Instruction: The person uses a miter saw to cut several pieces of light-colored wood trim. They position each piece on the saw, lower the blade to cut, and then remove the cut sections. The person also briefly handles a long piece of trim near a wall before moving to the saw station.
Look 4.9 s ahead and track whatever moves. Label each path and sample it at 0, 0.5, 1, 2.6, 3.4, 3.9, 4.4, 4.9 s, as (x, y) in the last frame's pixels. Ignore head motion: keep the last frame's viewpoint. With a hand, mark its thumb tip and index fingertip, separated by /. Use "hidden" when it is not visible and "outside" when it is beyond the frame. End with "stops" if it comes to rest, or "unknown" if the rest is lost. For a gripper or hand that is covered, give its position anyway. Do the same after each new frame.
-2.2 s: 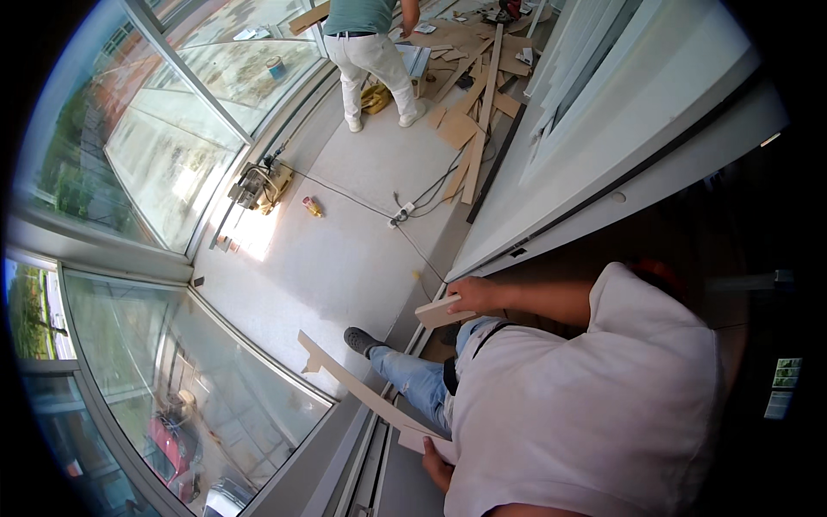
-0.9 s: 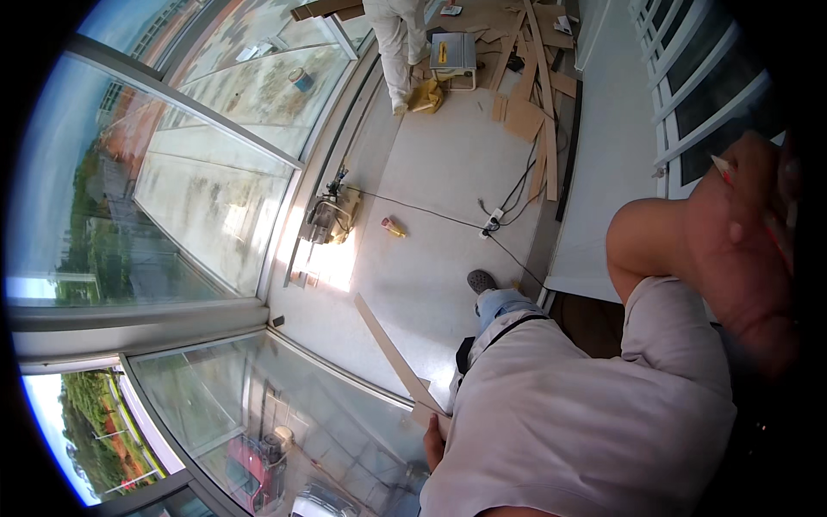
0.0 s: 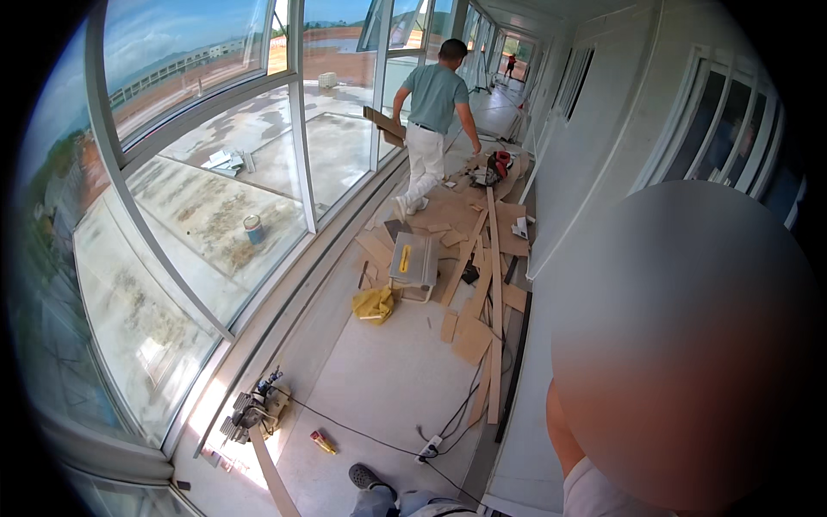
short wood trim piece: hidden (423, 218) (424, 330) (427, 232) (450, 199) (464, 178) (475, 162) (484, 149)
long wood trim strip: (284, 501) (271, 501) (293, 336) (349, 123) (418, 68) (443, 53) (463, 53) (500, 71)
medium wood trim piece: hidden hidden hidden (341, 129) (412, 72) (438, 56) (458, 56) (490, 74)
left hand: (336, 500)/(335, 505) (312, 443)/(312, 453) (347, 320)/(343, 335) (344, 128)/(339, 135) (414, 72)/(412, 75) (440, 56)/(438, 60) (460, 59)/(458, 61) (483, 76)/(489, 76)
right hand: (718, 348)/(745, 329) (418, 249)/(412, 233) (424, 342)/(421, 342) (416, 237)/(416, 239) (442, 200)/(442, 203) (449, 176)/(450, 178) (457, 183)/(456, 186) (476, 149)/(477, 152)

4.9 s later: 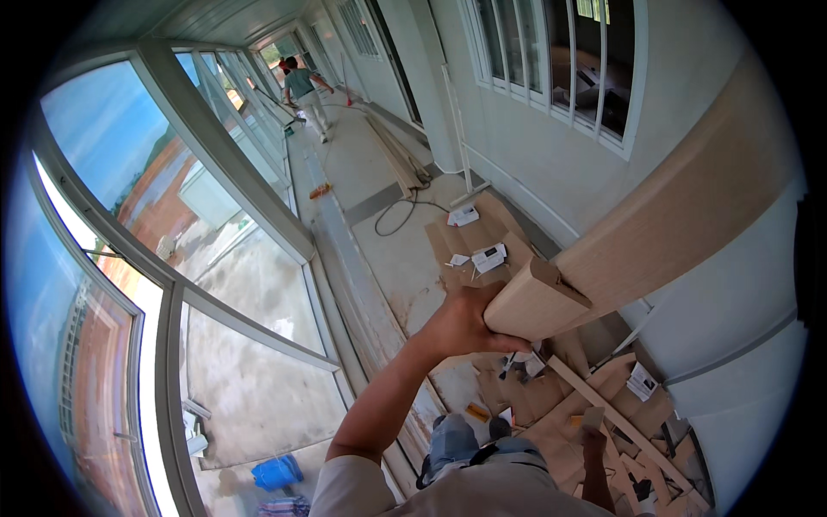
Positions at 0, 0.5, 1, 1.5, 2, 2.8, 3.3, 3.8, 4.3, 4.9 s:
short wood trim piece: (593, 419) (544, 427) (480, 430) (519, 371) (519, 379) (520, 360) (511, 356) (511, 356) (510, 356) (506, 368)
long wood trim strip: (597, 269) (487, 297) (466, 327) (470, 355) (471, 370) (469, 358) stops
medium wood trim piece: (532, 305) (495, 297) (469, 327) (467, 348) (469, 365) (467, 351) stops
left hand: (521, 353)/(515, 299) (484, 322)/(496, 300) (452, 339)/(461, 328) (454, 353)/(461, 346) (456, 355)/(465, 350) (458, 353)/(464, 348) (459, 352)/(464, 348) (459, 353)/(463, 348) (490, 336)/(489, 332) (527, 335)/(527, 331)
right hand: (584, 436)/(581, 430) (527, 458)/(533, 454) (476, 445)/(487, 442) (519, 384)/(525, 377) (517, 388)/(523, 384) (518, 369)/(523, 365) (529, 348)/(535, 348) (539, 347)/(540, 348) (508, 361)/(518, 360) (504, 372)/(509, 375)

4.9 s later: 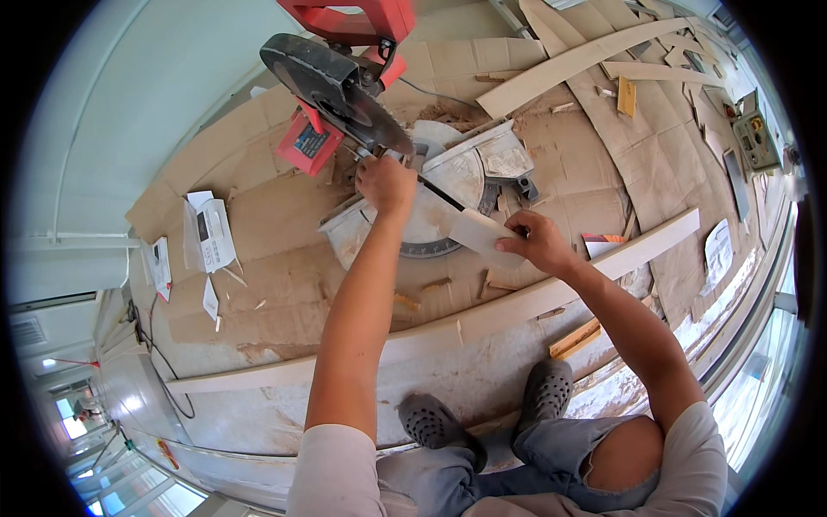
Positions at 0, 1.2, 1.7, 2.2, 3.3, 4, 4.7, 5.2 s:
short wood trim piece: (486, 238) (492, 250) (491, 205) (466, 162) (455, 167) (455, 167) (457, 176) (447, 157)
red miter saw: (388, 145) (388, 145) (388, 145) (388, 145) (395, 154) (416, 154) (416, 138) (416, 138)
left hand: (401, 168)/(390, 167) (395, 162)/(386, 167) (312, 228)/(299, 220) (365, 262)/(359, 256) (352, 254)/(351, 269) (354, 255)/(354, 272) (354, 253)/(355, 270) (343, 256)/(343, 271)
right hand: (499, 247)/(509, 234) (506, 258)/(514, 244) (506, 216)/(511, 199) (485, 169)/(481, 156) (485, 227)/(503, 253) (425, 259)/(433, 288) (480, 168)/(478, 146) (475, 150)/(475, 136)

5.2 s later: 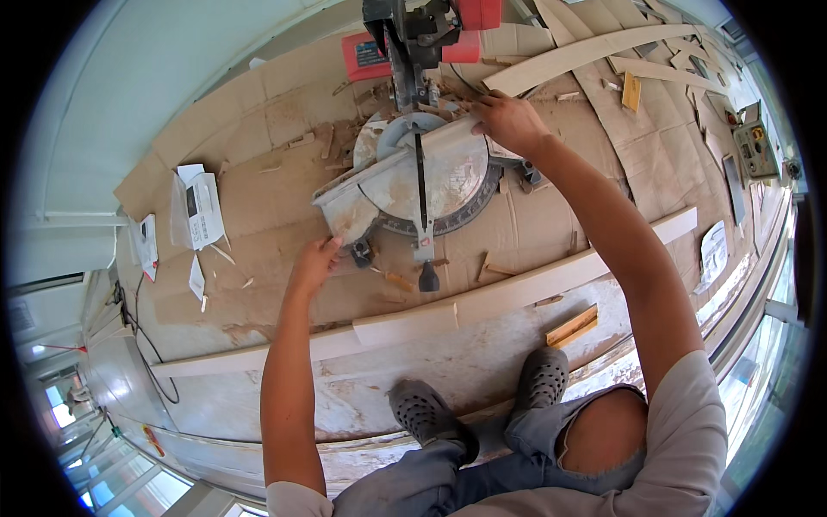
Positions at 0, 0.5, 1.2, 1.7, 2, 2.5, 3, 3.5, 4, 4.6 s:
short wood trim piece: (451, 133) (460, 137) (446, 139) (450, 143) (442, 144) (437, 137) (455, 142) (437, 146) hidden hidden
red miter saw: (413, 116) (413, 116) (401, 132) (414, 142) (409, 142) (399, 136) (421, 144) (412, 148) (422, 164) (434, 158)
left hand: (335, 234)/(334, 249) outside outside outside outside outside outside/(510, 0) outside/(514, 9) (524, 22)/(503, 5) (507, 108)/(476, 70)
right hand: (478, 130)/(479, 116) (477, 133)/(475, 117) (465, 132)/(464, 118) (464, 132)/(463, 116) (461, 131)/(460, 115) (459, 132)/(461, 116) (467, 133)/(469, 117) (463, 130)/(461, 112) (469, 127)/(463, 114) (474, 127)/(460, 116)

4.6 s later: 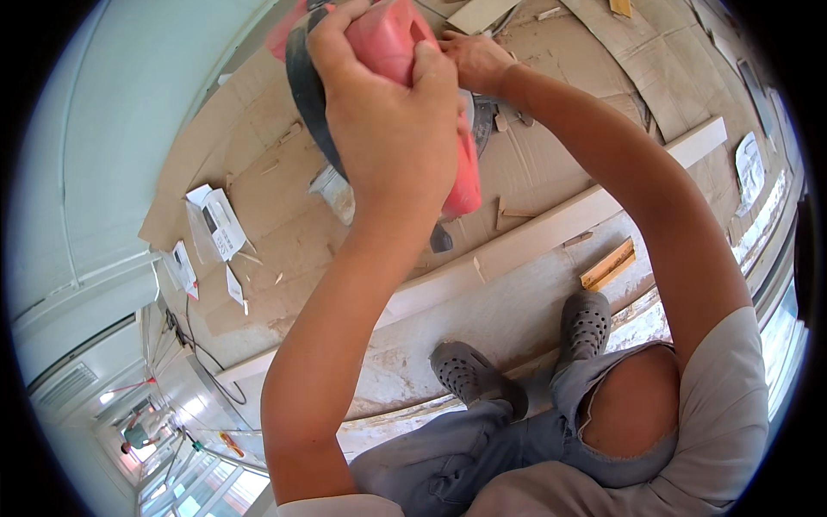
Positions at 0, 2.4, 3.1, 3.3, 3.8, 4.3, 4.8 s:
medium wood trim piece: (432, 286) (436, 282) (449, 273) (454, 266) (464, 264) (467, 255) (468, 248)
red miter saw: (413, 116) (393, 96) stops
left hand: (413, 49)/(373, 22) (399, 303)/(388, 288) (403, 302)/(393, 294) (407, 295)/(397, 288) (413, 290)/(403, 280) (416, 284)/(407, 270) (414, 279)/(408, 265)
right hand: (451, 72)/(433, 64) (555, 267)/(562, 255) (511, 268)/(510, 249) (516, 255)/(517, 238) (521, 262)/(527, 243) (520, 252)/(517, 234) (520, 243)/(516, 221)

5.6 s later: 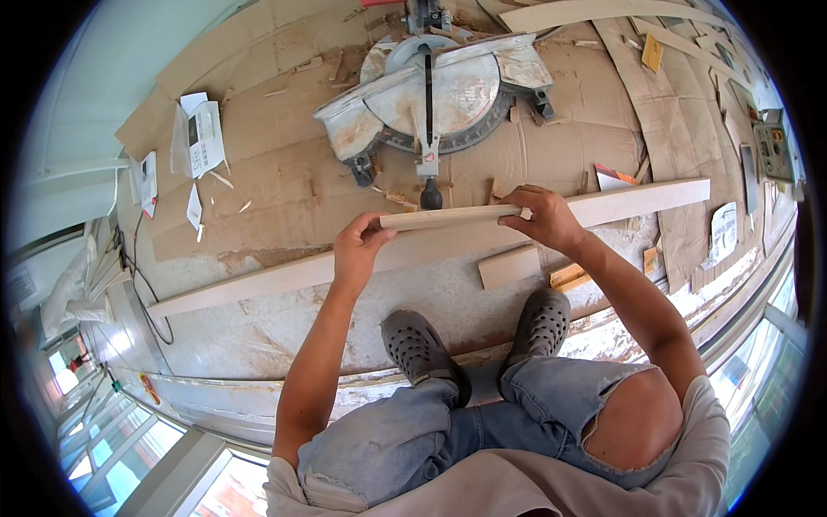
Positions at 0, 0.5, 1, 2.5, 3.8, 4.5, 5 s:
medium wood trim piece: (450, 217) (455, 227) (511, 159) (476, 55) (472, 55) (473, 55) (470, 66)
red miter saw: (426, 57) (426, 57) (426, 57) (426, 57) (407, 61) (395, 70) (396, 66)
left hand: (391, 233)/(388, 216) (396, 239)/(395, 222) (403, 208)/(399, 205) (411, 227)/(390, 215) (520, 132)/(499, 152) (540, 95)/(519, 121) (530, 128)/(525, 138)
right hand: (505, 223)/(506, 202) (503, 237)/(506, 222) (547, 180)/(551, 165) (516, 54)/(521, 42) (511, 53)/(515, 40) (509, 53)/(513, 38) (512, 68)/(514, 54)

